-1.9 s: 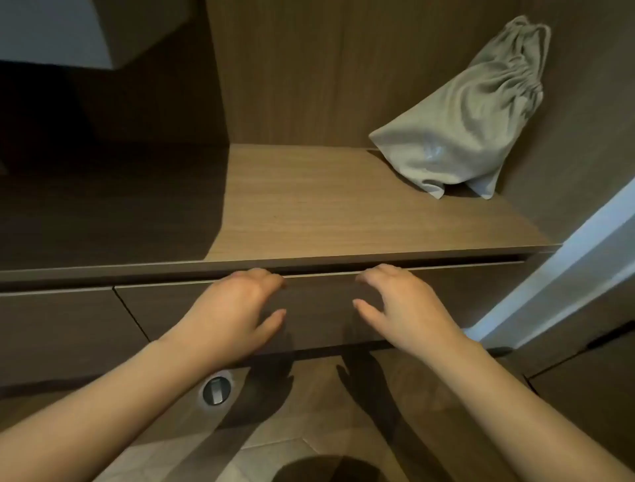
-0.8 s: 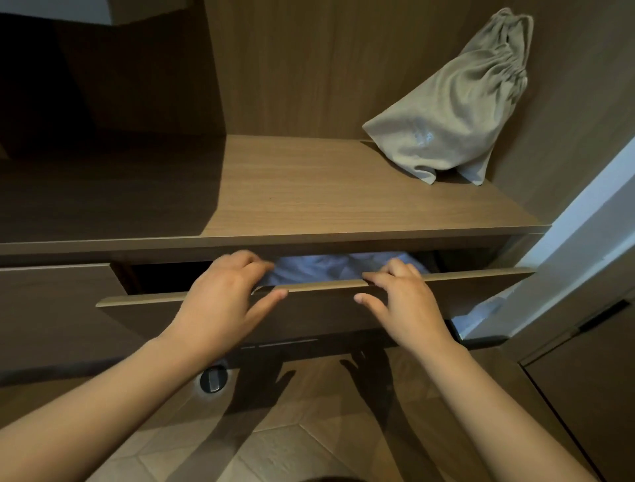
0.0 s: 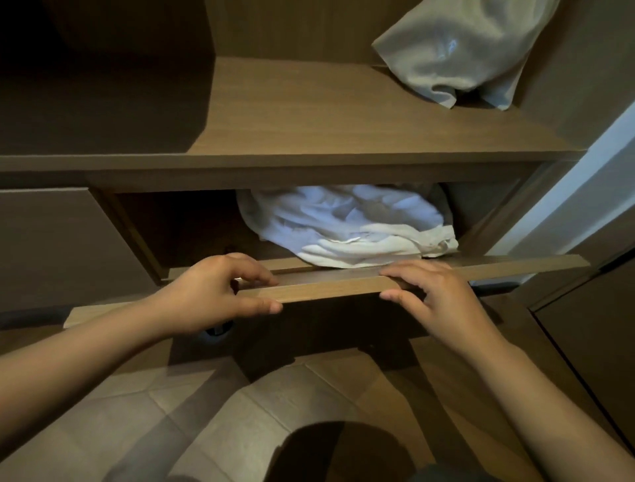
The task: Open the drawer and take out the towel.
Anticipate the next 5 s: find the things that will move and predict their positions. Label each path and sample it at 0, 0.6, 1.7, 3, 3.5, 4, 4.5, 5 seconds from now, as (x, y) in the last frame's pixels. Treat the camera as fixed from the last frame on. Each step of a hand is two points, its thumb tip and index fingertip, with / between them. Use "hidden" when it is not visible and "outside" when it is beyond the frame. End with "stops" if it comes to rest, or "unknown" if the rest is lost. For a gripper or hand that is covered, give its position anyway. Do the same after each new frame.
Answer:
wooden drop-down drawer front: (327, 295) (334, 336) (324, 332) stops
large white towel: (337, 227) (337, 227) (337, 227) (326, 255) (334, 261) (326, 269) (322, 281) (329, 286)
left hand: (279, 310)/(286, 282) (291, 415)/(314, 344) (299, 314)/(290, 282) (314, 285)/(279, 229) (324, 266)/(290, 233) (321, 259)/(295, 246) (298, 253)/(292, 251) (306, 263)/(306, 258)
right hand: (383, 292)/(375, 269) (379, 399)/(378, 374) (361, 287)/(376, 250) (354, 297)/(354, 286) (359, 289)/(393, 223) (344, 283)/(357, 234) (324, 243)/(342, 217) (334, 245)/(332, 229)

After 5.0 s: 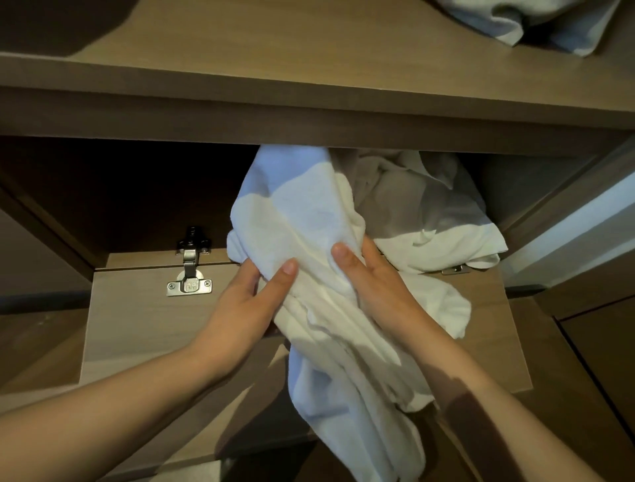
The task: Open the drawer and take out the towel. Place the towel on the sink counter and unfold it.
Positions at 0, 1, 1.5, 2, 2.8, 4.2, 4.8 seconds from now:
large white towel: (322, 288) (407, 345) (580, 250) hidden hidden hidden hidden
left hand: (291, 263)/(293, 252) (425, 423)/(408, 297) unknown
right hand: (335, 239)/(333, 213) outside/(544, 238) unknown

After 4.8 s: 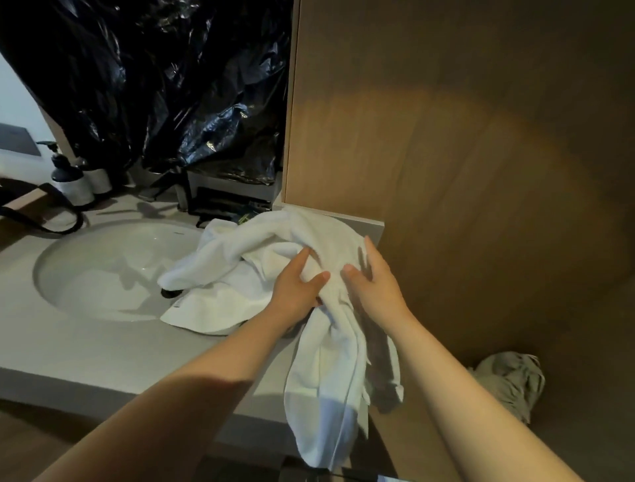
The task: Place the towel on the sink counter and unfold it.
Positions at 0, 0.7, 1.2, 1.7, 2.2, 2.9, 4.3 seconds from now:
left hand: (324, 268)/(314, 243) (318, 296)/(312, 261) (348, 377)/(349, 353) outside outside outside outside/(393, 469)
right hand: (347, 261)/(363, 237) (355, 326)/(363, 293) (427, 419)/(424, 378) outside outside outside outside

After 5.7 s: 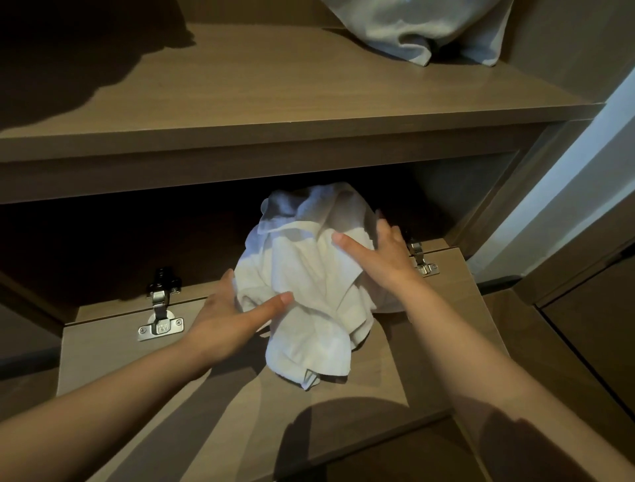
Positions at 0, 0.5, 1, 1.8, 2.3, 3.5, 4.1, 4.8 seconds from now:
small white towel: (308, 278) (306, 287) (300, 307) (295, 311) (295, 313) (321, 332) (313, 310) (312, 330)
left hand: (289, 293)/(262, 274) (292, 292)/(258, 257) (286, 307)/(244, 258) (332, 339)/(248, 263) (297, 319)/(255, 277) (358, 370)/(279, 281) (312, 339)/(265, 279) (306, 358)/(265, 295)
right hand: (334, 235)/(375, 216) (330, 268)/(347, 251) (320, 308)/(339, 279) (355, 276)/(344, 275) (349, 293)/(343, 276) (394, 306)/(368, 303) (404, 312)/(377, 321) (417, 419)/(433, 412)

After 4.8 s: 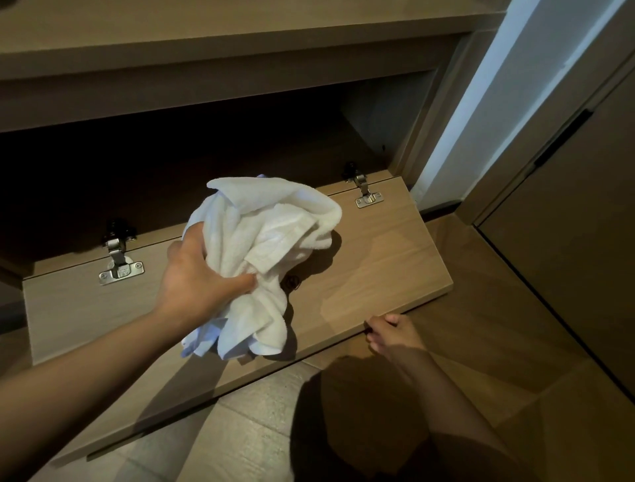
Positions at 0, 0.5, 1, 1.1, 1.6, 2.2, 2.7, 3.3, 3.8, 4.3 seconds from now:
wooden drop-down drawer front: (293, 318) (295, 311) (242, 319) (250, 314) (235, 280) (250, 220) (227, 174) (235, 153) outside outside
small white towel: (260, 253) (271, 226) (256, 156) (255, 138) (188, 5) outside outside outside outside hidden
left hand: (256, 275)/(214, 228) (259, 254)/(218, 189) (250, 184)/(199, 100) (245, 164)/(192, 80) (188, 21)/outside outside outside outside outside unknown
right hand: (365, 321)/(381, 317) (372, 316)/(373, 315) (396, 273)/(401, 278) (397, 250)/(403, 255) (396, 208)/(404, 210) (366, 159)/(383, 155) (337, 94)/(367, 95) (325, 84)/(349, 85) outside unknown

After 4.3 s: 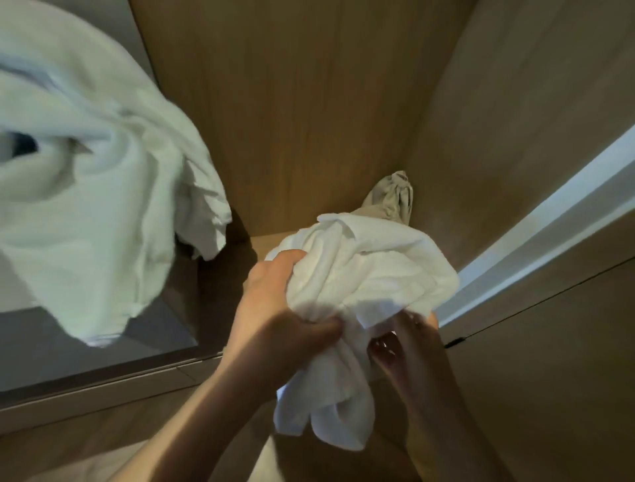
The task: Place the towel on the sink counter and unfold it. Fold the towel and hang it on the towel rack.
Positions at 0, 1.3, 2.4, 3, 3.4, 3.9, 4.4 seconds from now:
small white towel: (352, 303) hidden outside outside outside outside outside

